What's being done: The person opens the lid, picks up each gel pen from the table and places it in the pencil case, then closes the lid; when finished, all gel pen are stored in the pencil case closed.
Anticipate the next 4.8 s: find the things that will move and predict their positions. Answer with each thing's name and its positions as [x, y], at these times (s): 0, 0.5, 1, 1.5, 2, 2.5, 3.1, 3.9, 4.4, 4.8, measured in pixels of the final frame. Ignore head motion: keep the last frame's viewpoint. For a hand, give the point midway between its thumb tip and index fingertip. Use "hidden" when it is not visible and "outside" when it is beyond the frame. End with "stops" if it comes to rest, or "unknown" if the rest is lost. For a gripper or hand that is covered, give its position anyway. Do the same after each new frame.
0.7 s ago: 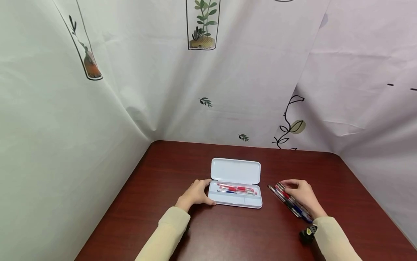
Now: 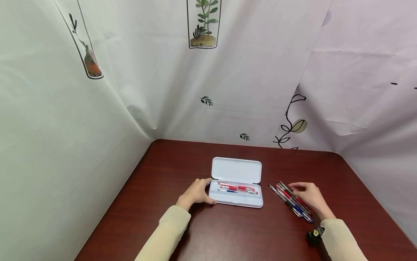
red gel pen: [296, 198] [295, 197] [296, 194] [294, 190] [288, 186] [280, 185] [266, 188] [244, 189] [238, 190] [236, 189]
right hand: [291, 192] [293, 196] [294, 196] [291, 191] [284, 187] [276, 186] [263, 190] [244, 193] [238, 194] [234, 193]

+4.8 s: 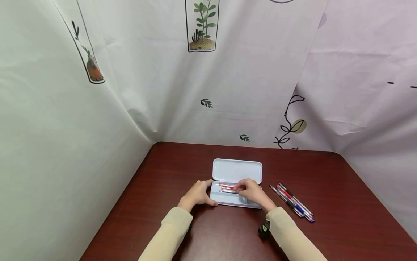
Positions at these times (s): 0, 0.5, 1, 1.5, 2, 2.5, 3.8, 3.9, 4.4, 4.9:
right hand: [235, 194] [233, 193] [238, 192] [244, 191] [251, 191] [262, 191] [286, 196] [287, 197] [292, 199] [295, 200]

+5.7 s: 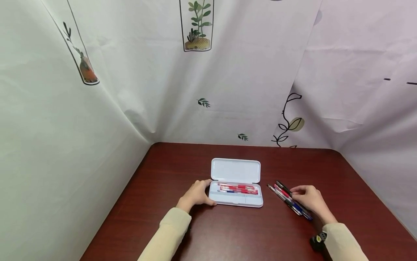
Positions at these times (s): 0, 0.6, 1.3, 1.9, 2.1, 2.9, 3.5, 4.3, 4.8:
black gel pen: [293, 195] [289, 192] [278, 190] [268, 188] [263, 188] [249, 189] [239, 191] stops
right hand: [291, 197] [286, 194] [277, 191] [267, 190] [262, 190] [247, 192] [240, 194] [239, 192] [245, 191]

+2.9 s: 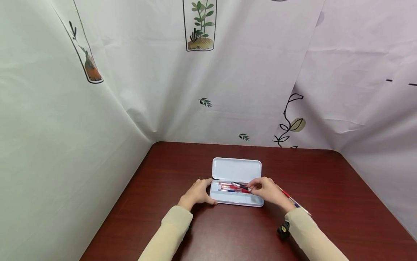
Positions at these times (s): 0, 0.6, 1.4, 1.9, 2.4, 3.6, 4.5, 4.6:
black gel pen: [250, 188] [239, 190] stops
right hand: [248, 192] [241, 194] [239, 191] [245, 190] [253, 190] [278, 194] [291, 199] [291, 200]

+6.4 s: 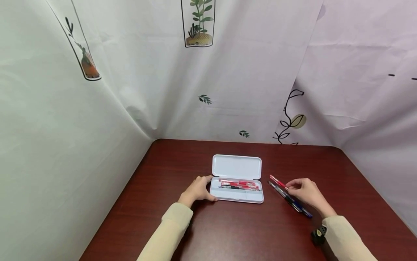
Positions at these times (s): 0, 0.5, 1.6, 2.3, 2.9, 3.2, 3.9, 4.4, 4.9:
red gel pen: [287, 188] [280, 186] [259, 182] [250, 182] [242, 184] stops
right hand: [286, 192] [279, 188] [258, 186] [249, 186] [241, 186] [240, 187] [240, 186] [244, 185] [251, 186]

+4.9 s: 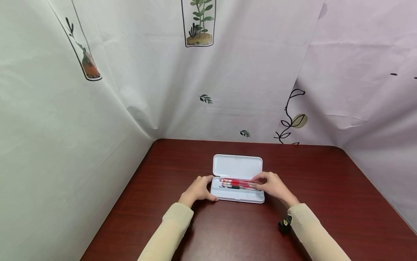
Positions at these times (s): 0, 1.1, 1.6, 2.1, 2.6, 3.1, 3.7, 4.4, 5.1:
blue gel pen: [295, 201] [295, 201] [295, 201] [295, 201] [295, 201] [295, 201] [294, 200] [289, 193] [275, 188]
right hand: [252, 185] [271, 187] [276, 190] [283, 192] [287, 195] [288, 198] [288, 198] [283, 191] [269, 185]

